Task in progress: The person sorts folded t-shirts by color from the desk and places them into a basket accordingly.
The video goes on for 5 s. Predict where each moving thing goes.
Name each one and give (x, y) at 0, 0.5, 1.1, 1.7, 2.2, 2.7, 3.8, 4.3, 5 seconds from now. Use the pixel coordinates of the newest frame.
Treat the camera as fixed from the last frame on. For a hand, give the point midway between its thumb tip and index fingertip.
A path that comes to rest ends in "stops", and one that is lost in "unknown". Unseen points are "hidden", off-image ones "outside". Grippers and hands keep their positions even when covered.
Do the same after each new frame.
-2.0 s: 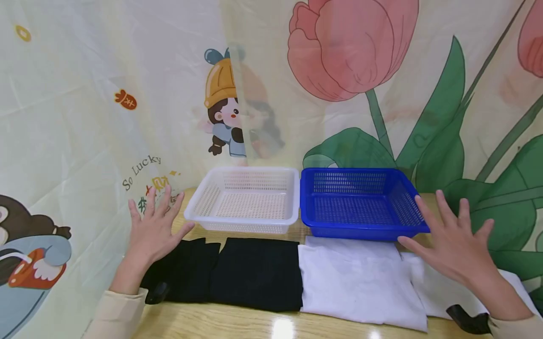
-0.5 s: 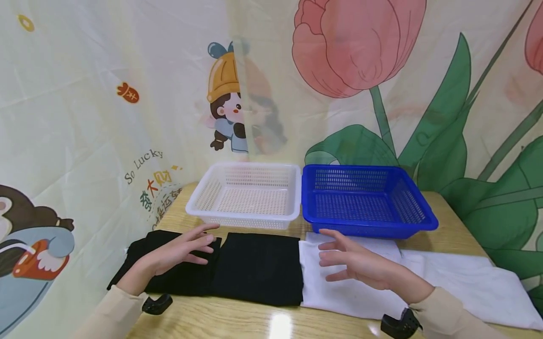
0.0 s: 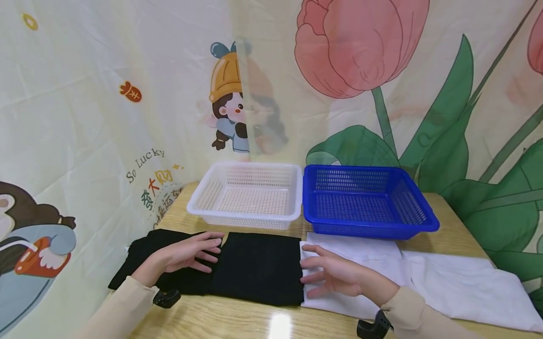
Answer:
folded black t-shirt: (258, 267) (258, 267) (258, 267) (257, 265) (258, 265) (254, 254) (244, 186) (247, 193) (249, 197)
left hand: (218, 239) (220, 238) (228, 239) (231, 247) (235, 248) (221, 233) (217, 171) (223, 182) (226, 190)
right hand: (301, 256) (303, 255) (296, 253) (284, 255) (278, 254) (278, 244) (265, 182) (267, 188) (267, 195)

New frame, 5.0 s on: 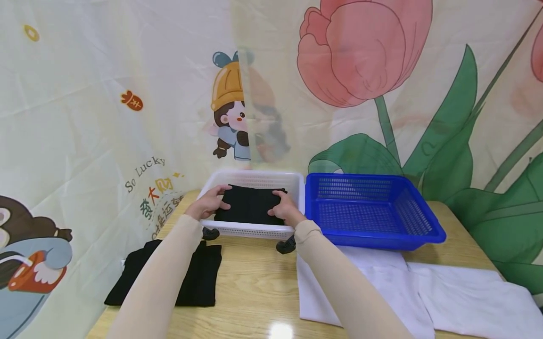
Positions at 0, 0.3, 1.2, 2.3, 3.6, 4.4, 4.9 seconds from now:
folded black t-shirt: (183, 276) (183, 276) (183, 276) (183, 276) (197, 282) (213, 279) (224, 278)
left hand: (227, 198) (226, 200) (169, 205) (141, 257) (174, 263) (187, 258) (198, 256)
right hand: (269, 203) (267, 204) (280, 205) (264, 256) (239, 265) (237, 263) (247, 263)

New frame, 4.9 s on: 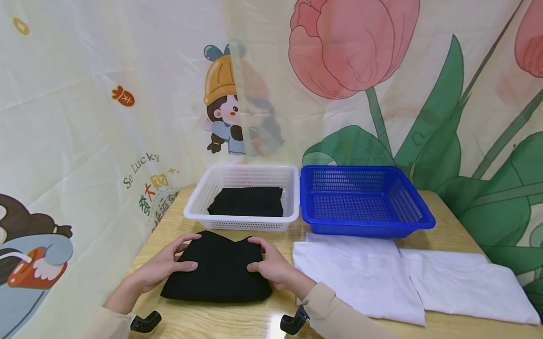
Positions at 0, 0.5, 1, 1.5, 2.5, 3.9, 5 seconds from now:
folded black t-shirt: (221, 267) (226, 255) (239, 215) (247, 192) (245, 192) (244, 198) (250, 199)
left hand: (195, 250) (197, 236) (209, 199) (222, 176) (222, 178) (224, 189) (226, 183)
right hand: (244, 256) (255, 242) (267, 202) (273, 180) (268, 181) (264, 192) (286, 178)

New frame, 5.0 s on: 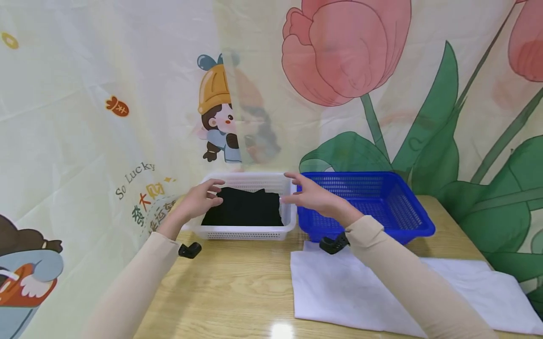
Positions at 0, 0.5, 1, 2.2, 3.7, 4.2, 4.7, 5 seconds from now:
left hand: (222, 192) (243, 217) (266, 251) (293, 265) (301, 272) (308, 274) (314, 276) (315, 275)
right hand: (282, 186) (358, 203) (408, 252) (405, 271) (388, 278) (382, 273) (375, 280) (381, 279)

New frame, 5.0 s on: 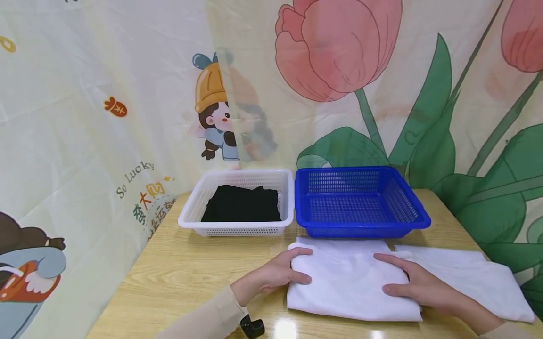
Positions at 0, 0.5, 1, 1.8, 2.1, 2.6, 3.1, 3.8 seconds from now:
folded white t-shirt: (349, 279) (369, 272) (375, 219) (362, 191) (358, 196) (352, 201) stops
left hand: (312, 269) (322, 257) (332, 206) (329, 185) (328, 191) (325, 198) (324, 202) (326, 195)
right hand: (377, 272) (400, 256) (408, 205) (387, 180) (381, 187) (372, 195) stops

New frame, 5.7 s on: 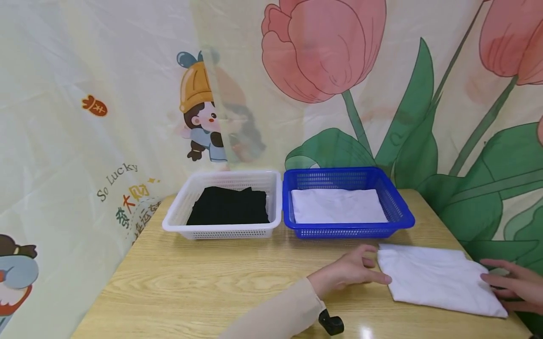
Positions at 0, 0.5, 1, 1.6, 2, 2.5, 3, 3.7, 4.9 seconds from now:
folded white t-shirt: (439, 280) (422, 278) (403, 277) (383, 275) (372, 278) (372, 250) (350, 194) (340, 199) (336, 208)
left hand: (384, 267) (384, 266) (369, 266) (352, 268) (344, 273) (337, 248) (327, 192) (319, 198) (315, 209)

